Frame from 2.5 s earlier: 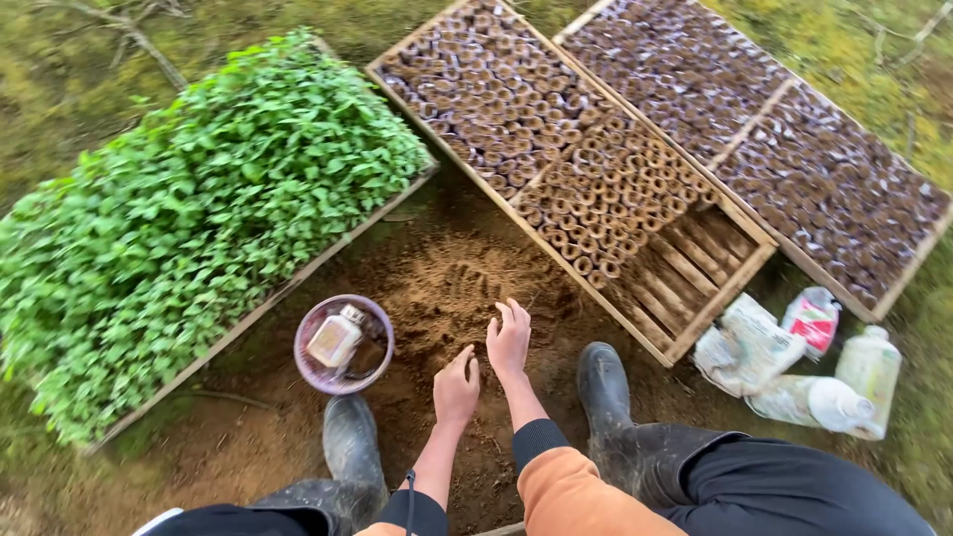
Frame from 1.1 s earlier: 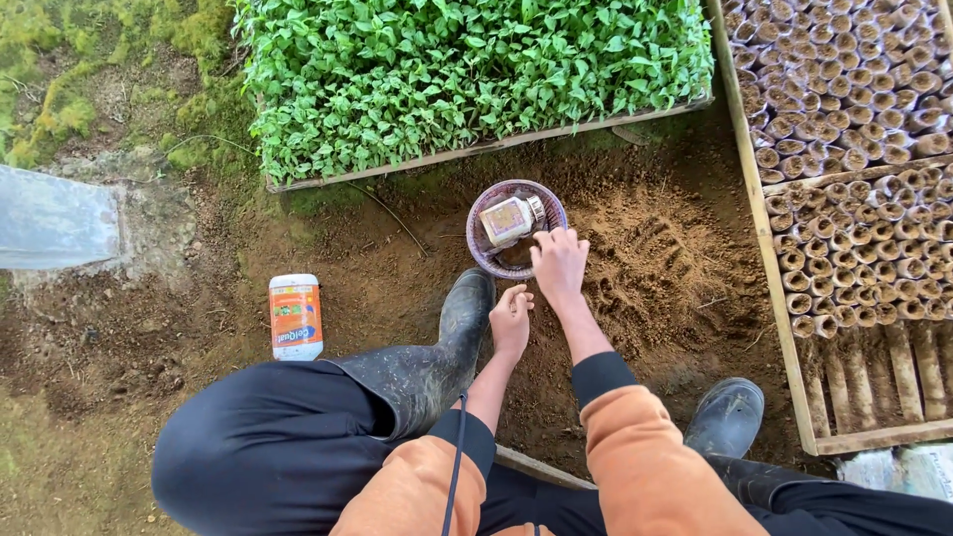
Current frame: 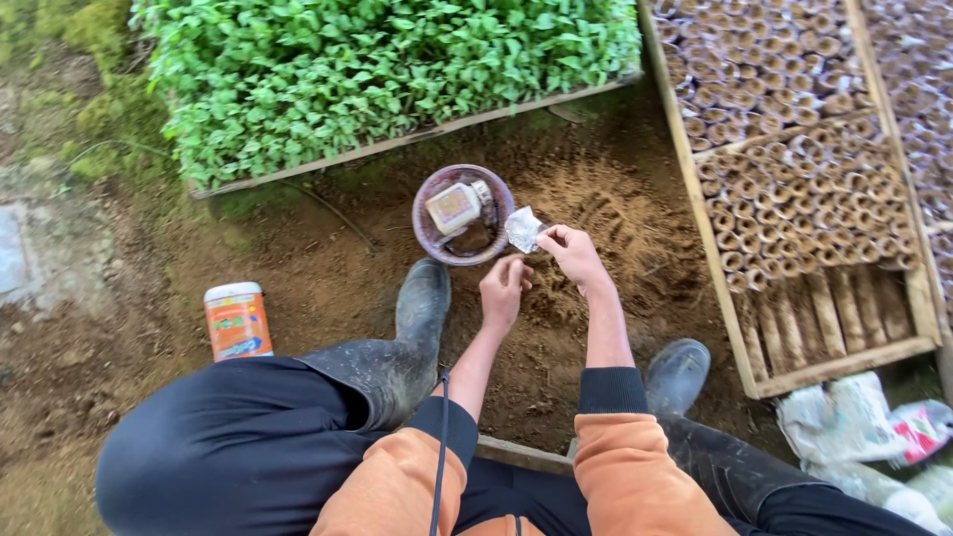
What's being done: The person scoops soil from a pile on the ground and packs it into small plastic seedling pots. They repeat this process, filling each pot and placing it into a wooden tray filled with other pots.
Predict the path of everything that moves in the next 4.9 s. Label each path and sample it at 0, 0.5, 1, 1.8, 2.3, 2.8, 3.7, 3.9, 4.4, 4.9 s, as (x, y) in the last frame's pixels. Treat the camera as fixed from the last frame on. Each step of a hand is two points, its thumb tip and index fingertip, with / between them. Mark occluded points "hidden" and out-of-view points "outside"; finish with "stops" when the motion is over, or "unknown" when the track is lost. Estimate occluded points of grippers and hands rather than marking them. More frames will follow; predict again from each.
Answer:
small clear plastic seedling pot: (523, 228) (567, 249) (565, 304) (565, 267) (622, 269) (626, 265) (609, 266) (608, 265) (591, 270) (588, 268)
spare flat plastic seedling bags: (523, 228) (578, 261) (484, 236) (477, 241) stops
left hand: (518, 262)/(525, 257) (559, 253)/(556, 251) (550, 288)/(550, 290) (554, 265)/(560, 269) (583, 257)/(583, 254) (619, 268)/(622, 266) (595, 256)/(595, 245) (580, 242)/(584, 236) (579, 241)/(583, 239) (580, 256)/(568, 234)
right hand: (539, 243)/(538, 244) (597, 271)/(596, 274) (500, 237)/(501, 239) (593, 264)/(592, 259) (624, 269)/(627, 270) (625, 271)/(624, 268) (626, 267)/(622, 270) (624, 267)/(620, 270) (607, 271)/(604, 272) (580, 274)/(596, 257)

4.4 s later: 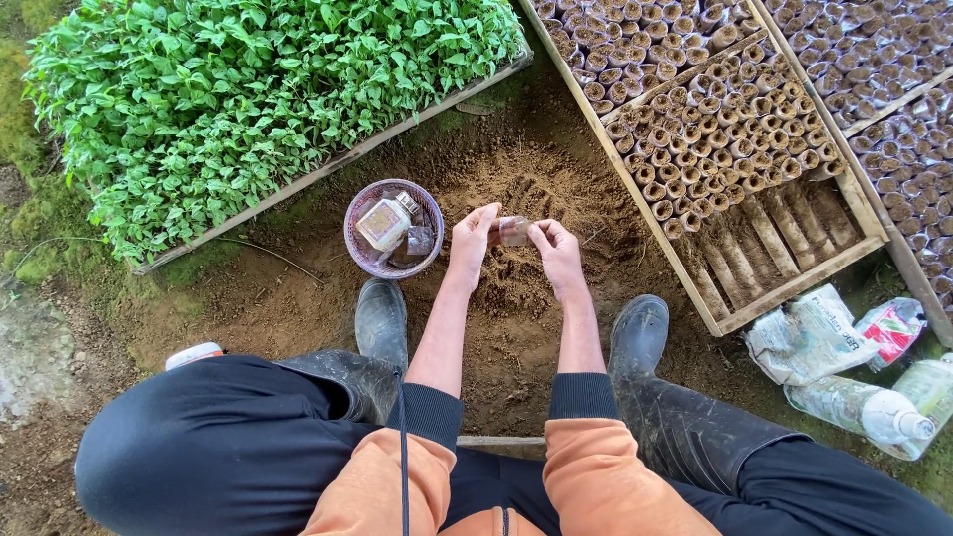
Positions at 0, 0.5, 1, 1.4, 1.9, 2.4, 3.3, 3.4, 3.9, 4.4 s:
small clear plastic seedling pot: (514, 231) (513, 230) (494, 219) (495, 200) (503, 233) (510, 259) (500, 258) stops
left hand: (492, 206)/(499, 204) (500, 220)/(488, 204) (480, 201)/(469, 183) (483, 192)/(475, 169) (513, 247)/(522, 251) (514, 288)/(516, 286) (512, 286)/(513, 284) (512, 287)/(512, 286) (508, 289)/(509, 289) (510, 284)/(518, 272)
right hand: (530, 227)/(528, 229) (506, 237)/(518, 218) (482, 289)/(525, 255) (486, 263)/(518, 221) (521, 253)/(510, 243) (523, 266)/(514, 248) (519, 284)/(540, 233) (516, 293)/(534, 241) (518, 247)/(514, 231) (517, 272)/(505, 245)

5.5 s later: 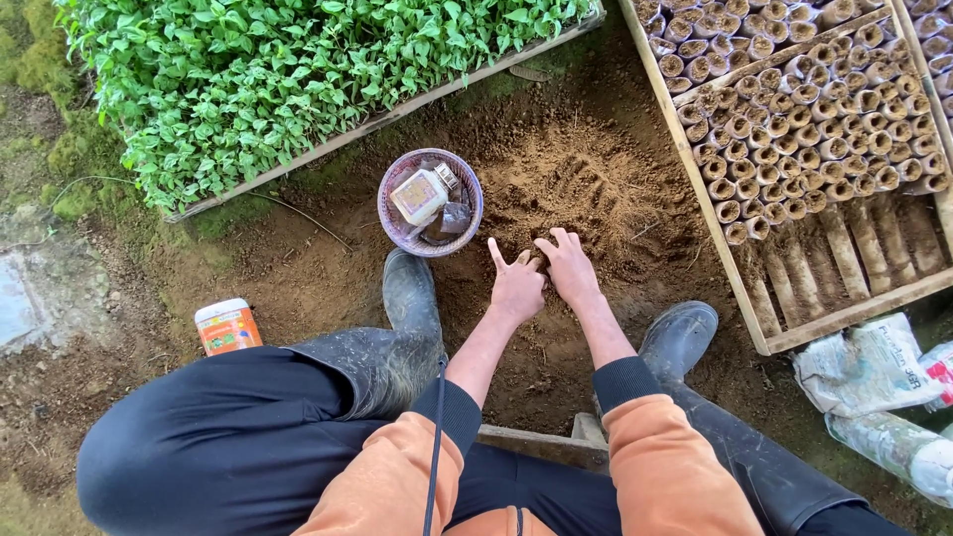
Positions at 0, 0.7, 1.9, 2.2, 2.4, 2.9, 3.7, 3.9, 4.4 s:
left hand: (540, 288)/(539, 283) (542, 290)/(546, 269) (530, 291)/(531, 282) (533, 285)/(537, 270) (529, 291)/(531, 282) (520, 300)/(514, 291) (540, 293)/(546, 284) (542, 290)/(549, 280) (538, 297)/(538, 288)
right hand: (554, 267)/(538, 240) (558, 270)/(528, 245) (539, 265)/(537, 245) (546, 295)/(515, 258) (555, 260)/(527, 234) (519, 258)/(510, 251) (552, 274)/(542, 252) (559, 282)/(534, 259) (581, 299)/(574, 252)

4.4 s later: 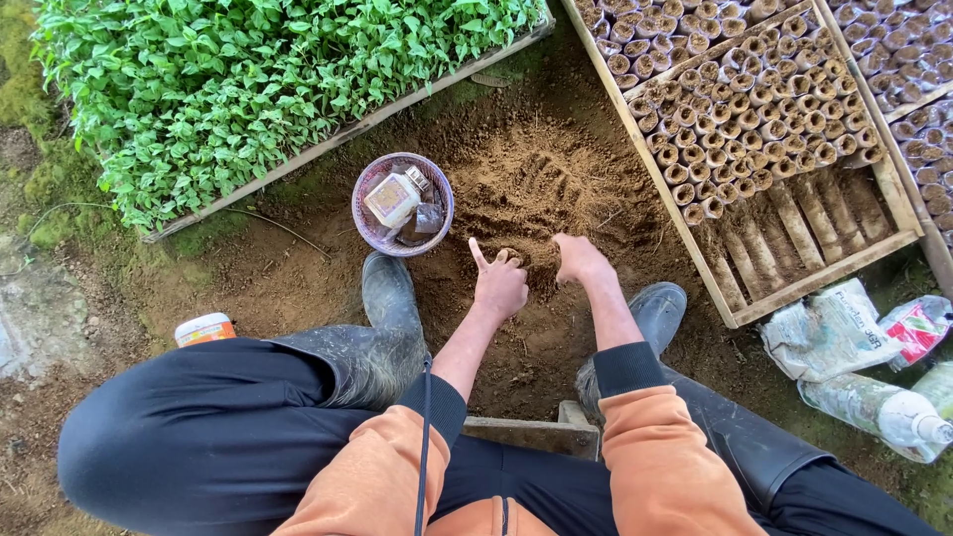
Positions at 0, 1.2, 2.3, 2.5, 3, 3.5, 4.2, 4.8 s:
small clear plastic seedling pot: (509, 259) (510, 255) (505, 257) (503, 254) (499, 245) (495, 239) (490, 242) (485, 241)
left hand: (519, 285)/(519, 278) (517, 283)/(515, 274) (520, 285)/(515, 262) (513, 270)/(518, 274) (477, 235)/(503, 244) (476, 219)/(496, 230) (473, 219)/(492, 229) (470, 227)/(484, 234)
right hand: (561, 287)/(552, 242) (531, 264)/(507, 228) (518, 263)/(494, 245) (518, 268)/(508, 250) (508, 248)/(507, 232) (522, 233)/(500, 217) (532, 228)/(515, 208) (520, 238)/(515, 231)

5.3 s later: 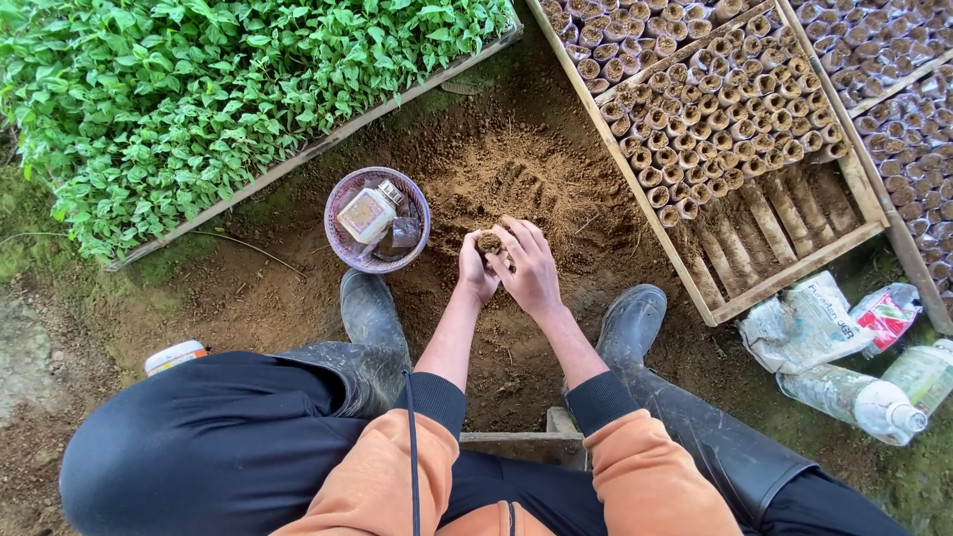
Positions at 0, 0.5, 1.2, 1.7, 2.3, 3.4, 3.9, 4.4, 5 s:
right hand: (486, 252)/(493, 227) (484, 251)/(488, 227) (483, 254)/(482, 230) (490, 261)/(494, 223) (491, 238)/(488, 229) (482, 262)/(485, 229) (478, 267)/(482, 232) (483, 270)/(485, 249) (484, 264)/(484, 236)

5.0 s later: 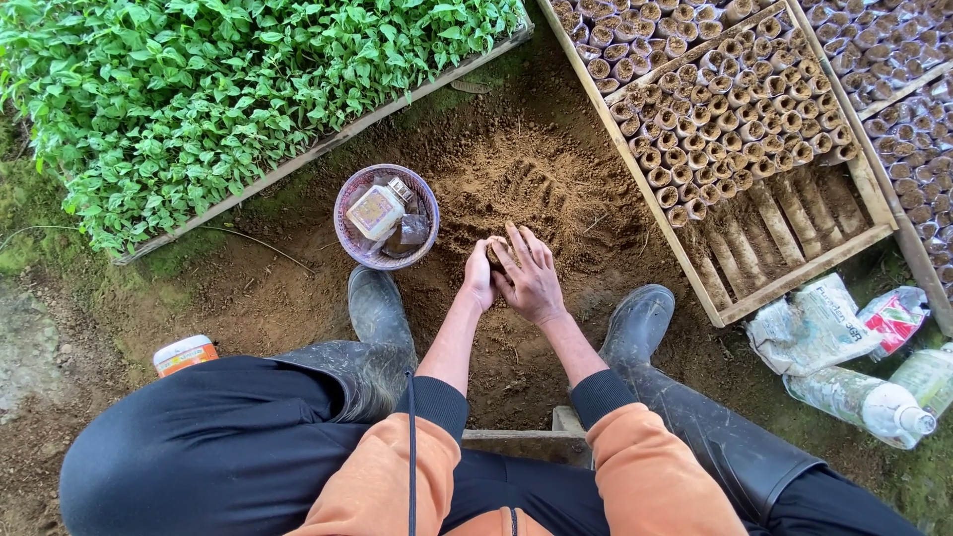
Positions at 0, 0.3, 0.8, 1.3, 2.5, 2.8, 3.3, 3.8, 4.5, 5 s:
small clear plastic seedling pot: (494, 252) (497, 250) (499, 250) (497, 254) (490, 264) (488, 255) (539, 257) (662, 216) (825, 162) (824, 159)
left hand: (488, 238)/(502, 244) (489, 238)/(501, 240) (489, 234)/(504, 241) (485, 240)/(500, 247) (484, 250)/(497, 250) (482, 240)/(500, 247) (504, 247)/(511, 259) (562, 330)/(569, 289) (580, 333)/(570, 298) (584, 332)/(571, 302)
right hand: (492, 267)/(493, 239) (495, 266)/(484, 248) (498, 267)/(492, 244) (491, 269)/(485, 248) (487, 263)/(482, 243) (491, 268)/(489, 239) (536, 267)/(537, 257) (776, 216)/(782, 208) (812, 165)/(834, 150) (814, 160)/(831, 147)

